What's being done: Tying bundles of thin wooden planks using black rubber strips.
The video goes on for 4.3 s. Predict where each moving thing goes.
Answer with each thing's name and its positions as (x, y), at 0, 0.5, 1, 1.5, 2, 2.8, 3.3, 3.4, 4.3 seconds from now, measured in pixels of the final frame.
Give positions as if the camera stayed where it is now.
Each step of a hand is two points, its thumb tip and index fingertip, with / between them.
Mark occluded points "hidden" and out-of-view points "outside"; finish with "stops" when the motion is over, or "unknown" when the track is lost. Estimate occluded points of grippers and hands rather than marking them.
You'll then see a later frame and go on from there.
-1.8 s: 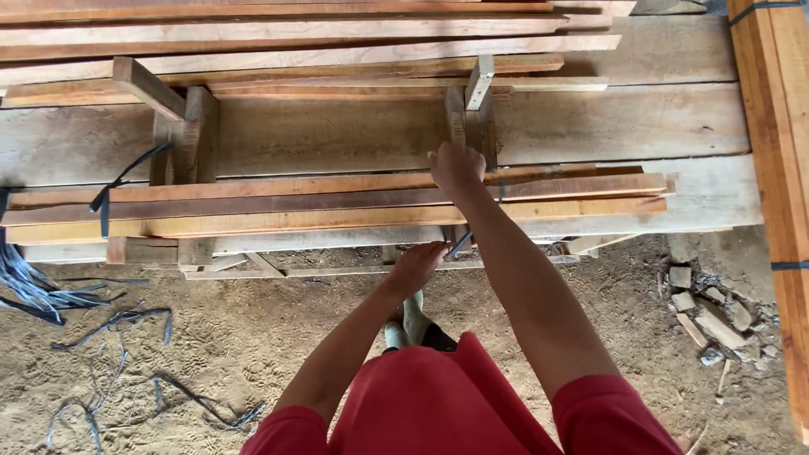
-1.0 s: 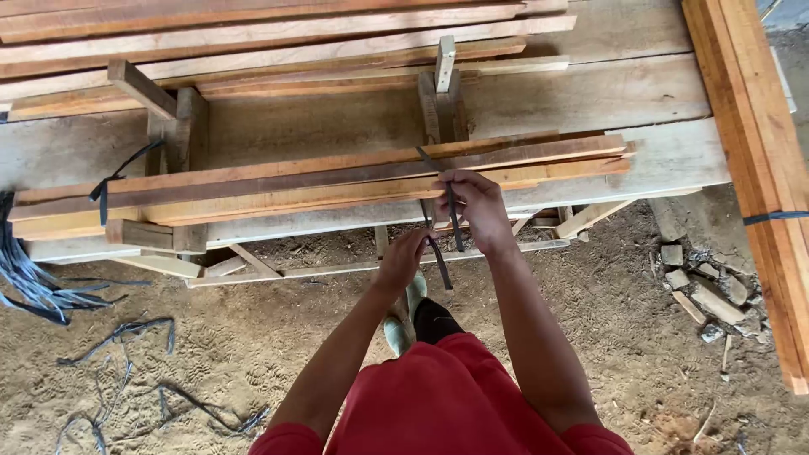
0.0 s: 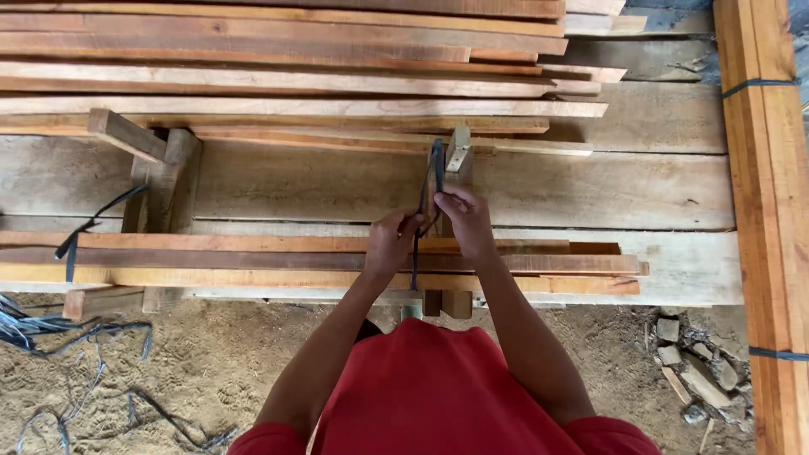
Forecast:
black rubber strip: (420, 227) (418, 220) (420, 240) (418, 230) (431, 234) (419, 244) (417, 250) (417, 247) (423, 251)
left hand: (418, 214)/(419, 210) (419, 224)/(422, 221) (418, 228)/(419, 239) (413, 206)/(421, 211) (392, 231)/(398, 235) (408, 240)/(418, 260) (399, 246)/(409, 265) (398, 245)/(407, 266) (410, 251)/(412, 271)
right hand: (435, 196)/(434, 185) (423, 217)/(421, 211) (438, 227)/(428, 221) (433, 218)/(418, 210) (457, 203)/(456, 205) (437, 179)/(445, 188) (393, 183)/(403, 201) (393, 181)/(402, 199) (399, 192)/(402, 209)

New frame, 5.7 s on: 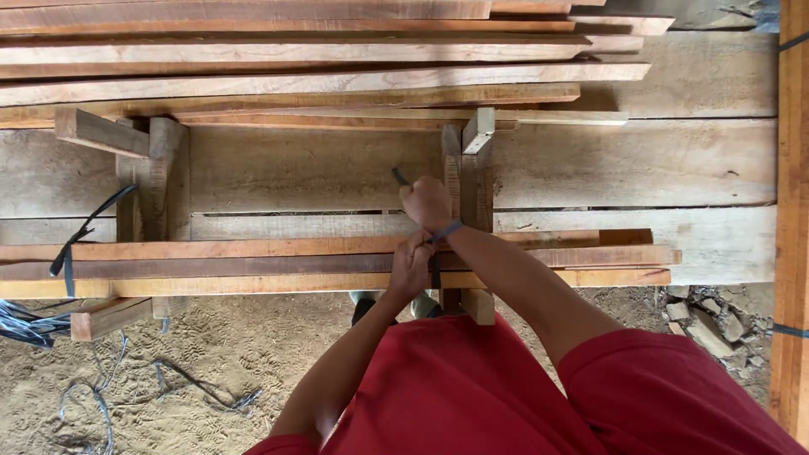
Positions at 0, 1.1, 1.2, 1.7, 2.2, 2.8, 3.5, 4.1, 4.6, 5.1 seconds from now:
left hand: (426, 238)/(436, 256) (413, 218)/(421, 241) (413, 220)/(420, 239) (419, 225)/(426, 242) (413, 231)/(418, 243) (413, 231)/(423, 250) (404, 204)/(399, 212) (414, 231)/(415, 228) (420, 214)/(420, 230) (428, 234)/(422, 231)
right hand: (407, 188)/(415, 204) (415, 186)/(420, 197) (409, 196)/(419, 204) (396, 210)/(404, 223) (401, 180)/(413, 197) (394, 187)/(411, 206) (430, 234)/(447, 261) (428, 238)/(434, 254) (438, 225)/(435, 249) (414, 208)/(410, 230)

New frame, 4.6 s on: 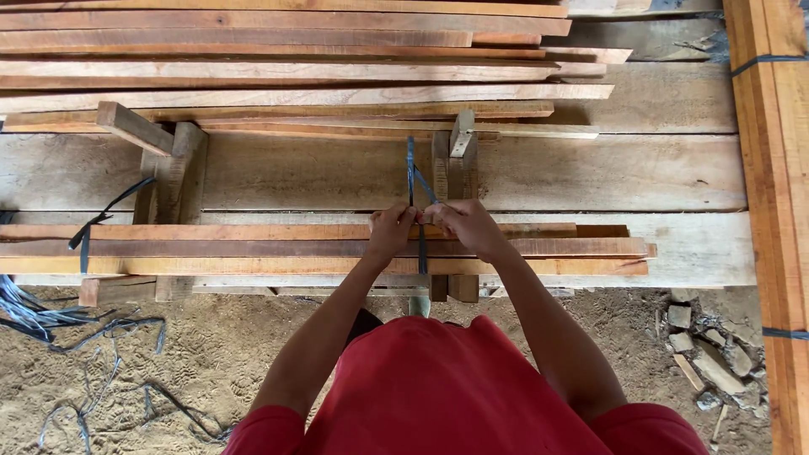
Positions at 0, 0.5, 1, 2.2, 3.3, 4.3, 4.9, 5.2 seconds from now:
black rubber strip: (421, 225) (422, 235) (421, 243) (421, 234) (418, 231) (420, 226) (423, 239) (423, 239)
left hand: (417, 206)/(417, 222) (424, 224)/(418, 222) (420, 227)/(417, 227) (416, 226)/(414, 221) (414, 231)/(411, 235) (423, 242)/(410, 253) (266, 229)/(257, 226) (266, 233)/(262, 231)
right hand: (432, 206)/(429, 229) (411, 190)/(406, 211) (401, 205)/(408, 176) (424, 221)/(422, 217) (416, 209)/(418, 210) (417, 187)/(422, 196) (344, 211)/(357, 213) (269, 259)/(284, 221)

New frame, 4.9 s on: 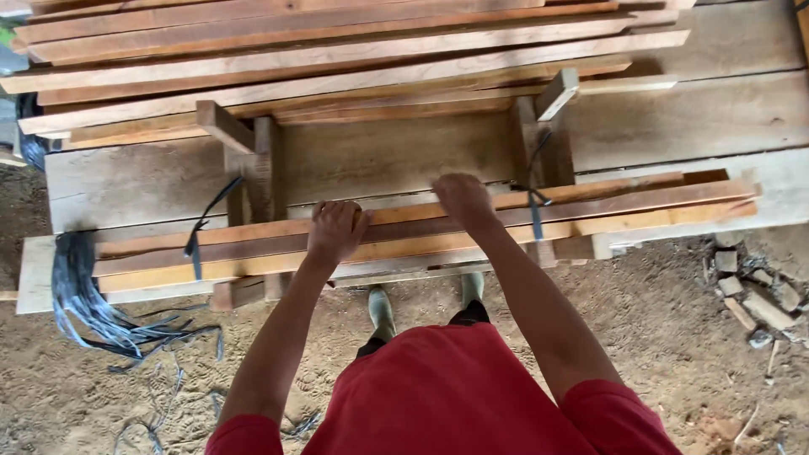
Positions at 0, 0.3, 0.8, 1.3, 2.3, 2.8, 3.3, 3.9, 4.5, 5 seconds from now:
bundle of thin wooden planks: (411, 230) (403, 232) (400, 240) (405, 235) (394, 171) (390, 169) (390, 169) (390, 174) (383, 170) (382, 163)
black rubber strip: (533, 200) (533, 200) (533, 200) (533, 200) (526, 132) (515, 141) (515, 141) (514, 150) (514, 139) (516, 139)
left hand: (369, 215)/(358, 214) (371, 220)/(364, 218) (342, 284)/(336, 223) (309, 277)/(301, 224) (298, 214)/(291, 161) (364, 205)/(358, 143) (332, 207)/(336, 152) (298, 197)/(311, 159) (289, 206)/(294, 167) (372, 188)/(369, 140)
right hand: (433, 189)/(444, 190) (374, 246)/(383, 206) (438, 266)/(426, 207) (493, 255)/(487, 198) (479, 196)/(475, 138) (415, 179)/(404, 138) (425, 195)/(428, 131) (471, 184)/(452, 145) (473, 182)/(454, 140) (408, 183)/(402, 137)

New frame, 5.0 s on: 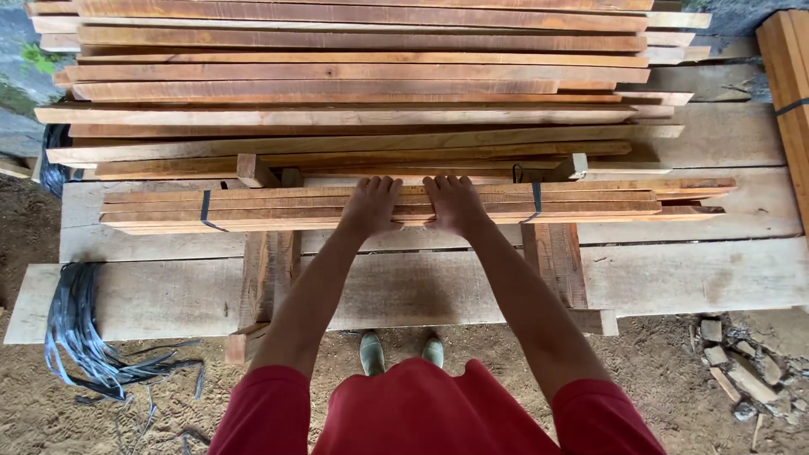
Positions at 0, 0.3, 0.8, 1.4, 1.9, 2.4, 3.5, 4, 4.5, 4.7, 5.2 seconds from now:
bundle of thin wooden planks: (407, 206) (407, 207) (409, 205) (419, 212) (436, 214) (441, 217) (427, 210) (413, 210) (420, 197) (412, 201) (403, 203)
left hand: (394, 228)/(397, 183) (392, 227)/(393, 187) (394, 227)/(393, 185) (399, 231)/(390, 192) (541, 239)/(553, 186) (549, 231)/(549, 193) (537, 222)/(555, 187) (417, 228)/(428, 189) (327, 225)/(317, 177) (320, 232)/(311, 186) (319, 229)/(309, 185)
right hand: (429, 226)/(428, 184) (431, 226)/(430, 187) (430, 225)/(430, 184) (514, 230)/(494, 198) (619, 228)/(625, 181) (617, 229)/(614, 192) (608, 228)/(613, 189) (541, 238)/(582, 174) (440, 233)/(454, 171) (427, 227)/(432, 188) (427, 227)/(431, 187)

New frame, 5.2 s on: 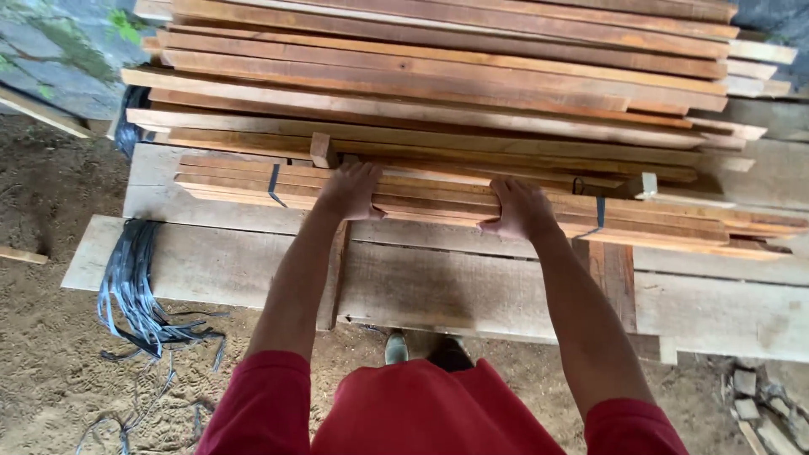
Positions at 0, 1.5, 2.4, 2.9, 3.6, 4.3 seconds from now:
bundle of thin wooden planks: (465, 202) (481, 211) (464, 207) (457, 206) (474, 211) (467, 206)
black rubber strip: (599, 212) (582, 215) (564, 215) (555, 214) (575, 221) (567, 214)
left hand: (379, 217)/(376, 173) (360, 215)/(372, 181) (256, 208)/(244, 165) (180, 156)/(199, 146) (208, 162)/(219, 160) (192, 168)/(197, 157)
right hand: (485, 228)/(494, 189) (373, 221)/(383, 177) (334, 214)/(354, 173) (332, 213)/(351, 173) (331, 215)/(349, 173) (342, 214)/(348, 168)

